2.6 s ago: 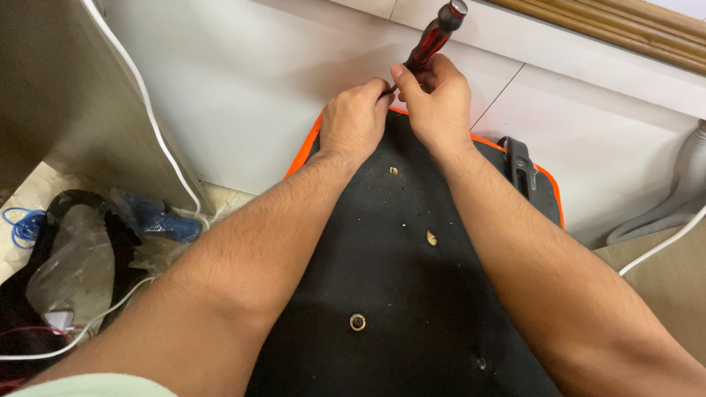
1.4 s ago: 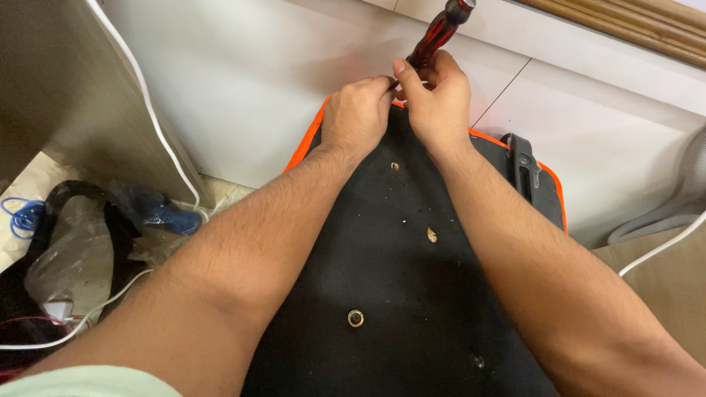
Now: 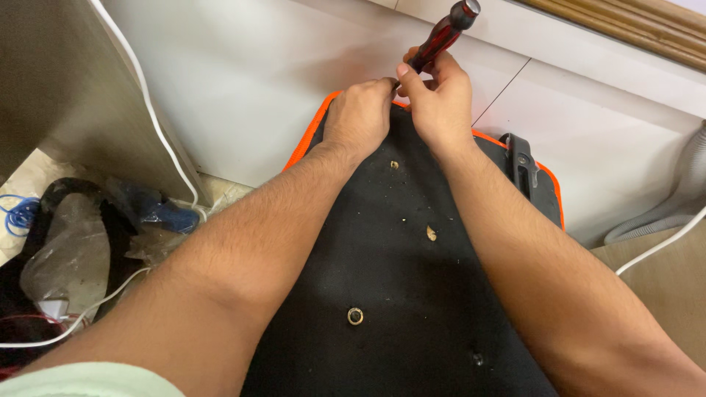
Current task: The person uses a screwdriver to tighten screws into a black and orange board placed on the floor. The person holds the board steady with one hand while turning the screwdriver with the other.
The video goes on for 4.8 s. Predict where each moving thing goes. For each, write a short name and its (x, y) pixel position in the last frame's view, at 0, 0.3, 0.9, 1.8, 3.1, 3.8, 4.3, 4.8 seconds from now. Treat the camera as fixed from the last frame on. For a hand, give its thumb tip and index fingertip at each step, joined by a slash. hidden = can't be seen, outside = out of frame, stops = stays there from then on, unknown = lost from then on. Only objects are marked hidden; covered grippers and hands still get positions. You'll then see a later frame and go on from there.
right hand: (401, 67)/(408, 57) (399, 69)/(412, 69) (400, 64)/(415, 64) (400, 68)/(414, 67) (400, 76)/(407, 64) (399, 74)/(405, 62) (405, 76)/(407, 67) (417, 64)/(421, 43)

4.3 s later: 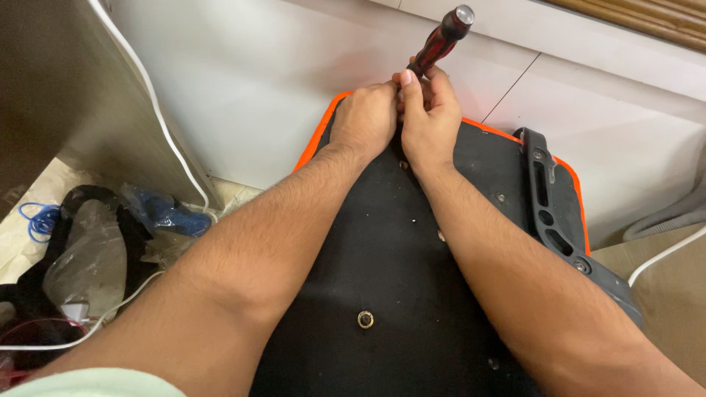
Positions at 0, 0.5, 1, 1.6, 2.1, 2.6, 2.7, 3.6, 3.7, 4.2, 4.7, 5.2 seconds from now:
red and black screwdriver: (431, 53) (436, 45) (423, 40) (436, 38) (438, 45) (436, 48) (435, 46) (434, 43) (432, 44) stops
right hand: (407, 75)/(409, 65) (420, 62)/(424, 40) (411, 60)/(422, 36) (411, 62)/(422, 51) (409, 62)/(420, 59) (407, 66)/(421, 64) (406, 61)/(418, 52) (409, 67)/(414, 54) (405, 67)/(419, 58) (404, 66)/(415, 54) (404, 70)/(418, 60) (409, 69)/(414, 58)

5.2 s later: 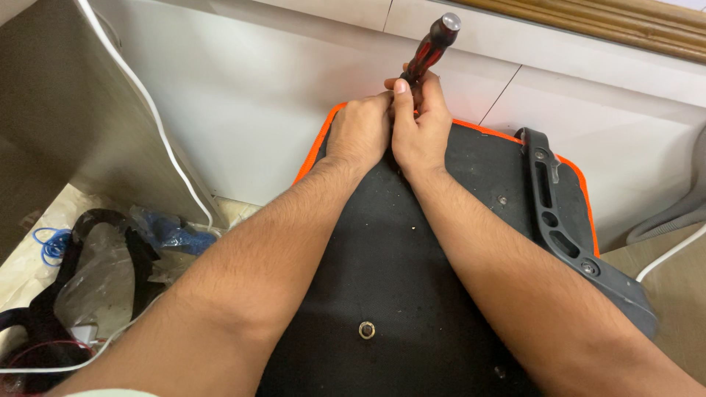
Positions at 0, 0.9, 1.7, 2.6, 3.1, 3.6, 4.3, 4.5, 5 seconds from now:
red and black screwdriver: (421, 62) (421, 66) (414, 66) (413, 63) (414, 66) (417, 72) stops
right hand: (399, 83)/(404, 72) (394, 83)/(405, 72) (391, 85)/(408, 77) (393, 84)/(407, 74) (392, 86)/(402, 75) (390, 89)/(410, 84) (390, 89)/(412, 83) (392, 91)/(402, 85) (390, 90)/(406, 85)

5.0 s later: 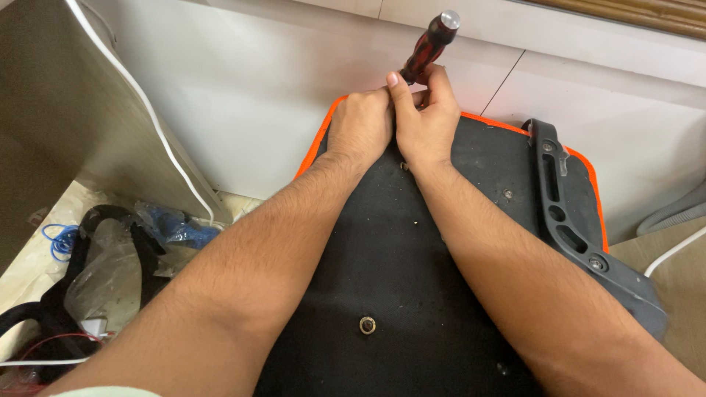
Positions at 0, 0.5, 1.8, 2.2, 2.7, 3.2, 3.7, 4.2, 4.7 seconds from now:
right hand: (392, 76)/(410, 71) (396, 74)/(410, 66) (393, 76)/(409, 72) (393, 76)/(398, 67) (392, 75)/(405, 74) (391, 76)/(399, 70) (394, 77)/(400, 64) (393, 77)/(400, 70) (396, 77)/(400, 60)

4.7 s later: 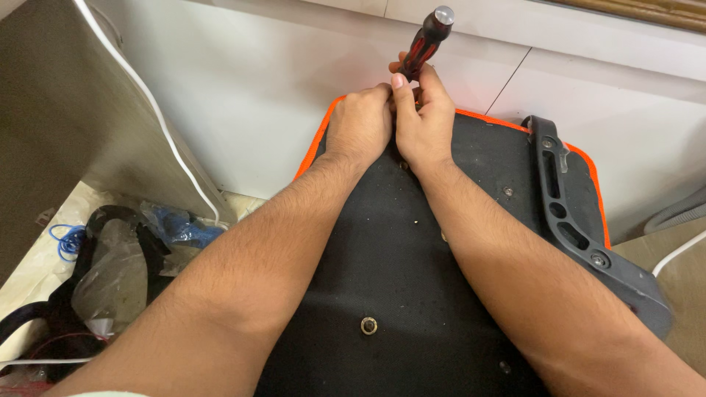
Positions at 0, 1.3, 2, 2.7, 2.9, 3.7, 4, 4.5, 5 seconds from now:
red and black screwdriver: (417, 56) (419, 54) (427, 56) (421, 58) (418, 53) (404, 47) (401, 45) (386, 41) (411, 54)
left hand: (392, 96)/(390, 106) (391, 90)/(390, 102) (395, 93)/(389, 103) (381, 107)/(381, 101) (376, 107)/(382, 97) (385, 87)/(393, 84) (387, 84)/(391, 82) (389, 82)/(377, 89) (391, 86)/(383, 87)
right hand: (395, 77)/(400, 60) (396, 74)/(402, 65) (401, 71)/(416, 59) (395, 75)/(414, 65) (398, 75)/(411, 66) (393, 69)/(397, 54) (392, 67)/(390, 54) (416, 71)/(408, 45) (392, 78)/(408, 63)

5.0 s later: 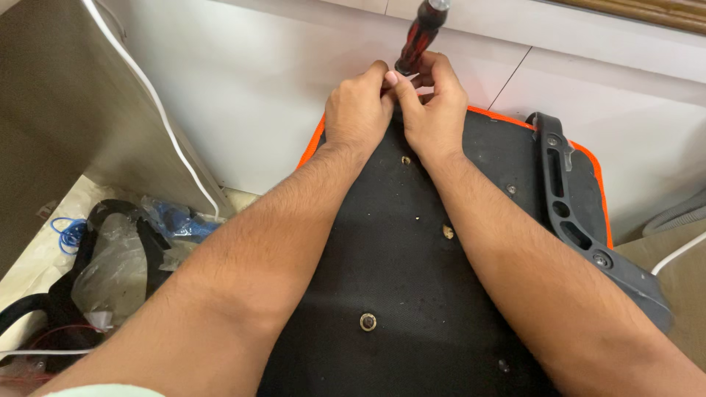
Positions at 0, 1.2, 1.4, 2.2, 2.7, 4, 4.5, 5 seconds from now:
red and black screwdriver: (413, 51) (427, 56) (421, 55) (393, 47) stops
right hand: (393, 74)/(410, 59) (399, 77)/(417, 70) (394, 76)/(407, 69) (422, 69)/(424, 97) (421, 66)/(434, 106) (441, 69)/(457, 38) (460, 58)/(438, 47) (441, 79)/(445, 34)

